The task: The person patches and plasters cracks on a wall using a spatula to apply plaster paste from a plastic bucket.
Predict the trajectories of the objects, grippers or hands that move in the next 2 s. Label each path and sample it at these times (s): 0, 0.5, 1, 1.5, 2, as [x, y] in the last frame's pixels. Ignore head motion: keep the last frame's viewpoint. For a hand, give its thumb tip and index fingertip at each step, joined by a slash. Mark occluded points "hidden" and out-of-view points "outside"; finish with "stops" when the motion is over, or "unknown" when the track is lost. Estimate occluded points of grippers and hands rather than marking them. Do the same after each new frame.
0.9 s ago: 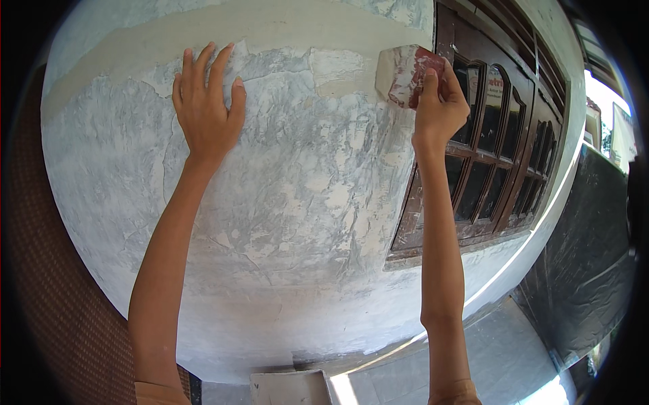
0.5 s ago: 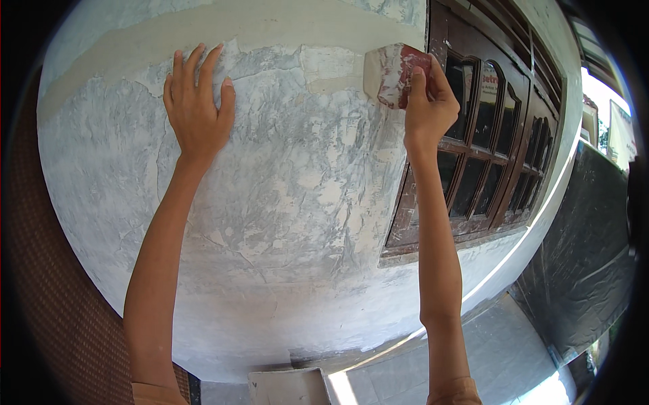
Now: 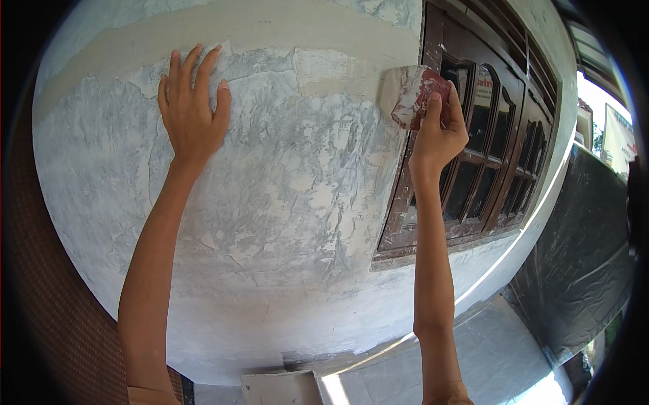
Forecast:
red plaster-covered spatula: [414, 96] [378, 86] [351, 71] [336, 65] [359, 83]
right hand: [430, 93]/[440, 80] [399, 83]/[408, 72] [383, 66]/[394, 55] [367, 59]/[377, 49] [392, 79]/[401, 67]

